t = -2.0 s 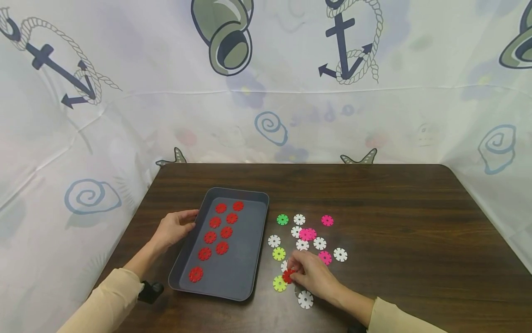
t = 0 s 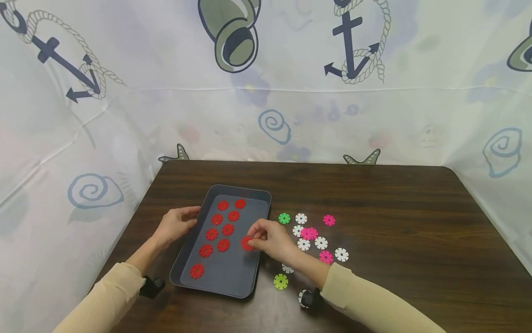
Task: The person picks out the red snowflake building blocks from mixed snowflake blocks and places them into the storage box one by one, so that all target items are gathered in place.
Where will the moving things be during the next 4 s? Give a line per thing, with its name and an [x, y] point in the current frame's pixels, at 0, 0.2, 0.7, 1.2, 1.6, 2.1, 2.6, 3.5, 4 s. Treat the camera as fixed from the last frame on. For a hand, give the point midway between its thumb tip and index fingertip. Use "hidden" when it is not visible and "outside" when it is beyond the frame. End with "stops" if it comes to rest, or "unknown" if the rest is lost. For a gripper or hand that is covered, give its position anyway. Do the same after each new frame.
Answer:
red snowflake block: [247, 243] [239, 244] [227, 245] [219, 256] [217, 263] [214, 266] stops
right hand: [243, 240] [235, 240] [222, 243] [214, 253] [211, 258] stops

